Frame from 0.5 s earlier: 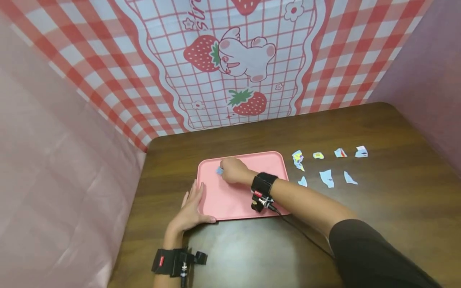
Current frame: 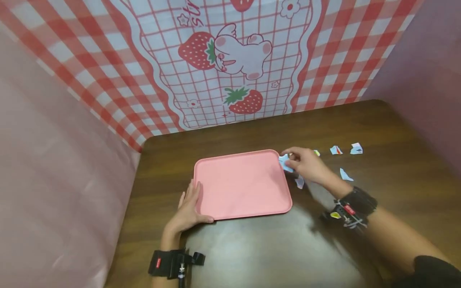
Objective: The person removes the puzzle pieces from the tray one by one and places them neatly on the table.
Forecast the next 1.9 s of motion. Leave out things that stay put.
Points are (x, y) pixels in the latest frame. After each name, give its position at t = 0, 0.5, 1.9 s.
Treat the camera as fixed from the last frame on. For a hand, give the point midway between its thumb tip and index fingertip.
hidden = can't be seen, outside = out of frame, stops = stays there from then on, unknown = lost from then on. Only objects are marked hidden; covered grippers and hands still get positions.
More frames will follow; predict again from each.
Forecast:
light blue puzzle piece: (285, 162) (355, 162) (367, 168)
right hand: (288, 159) (356, 158) (371, 162)

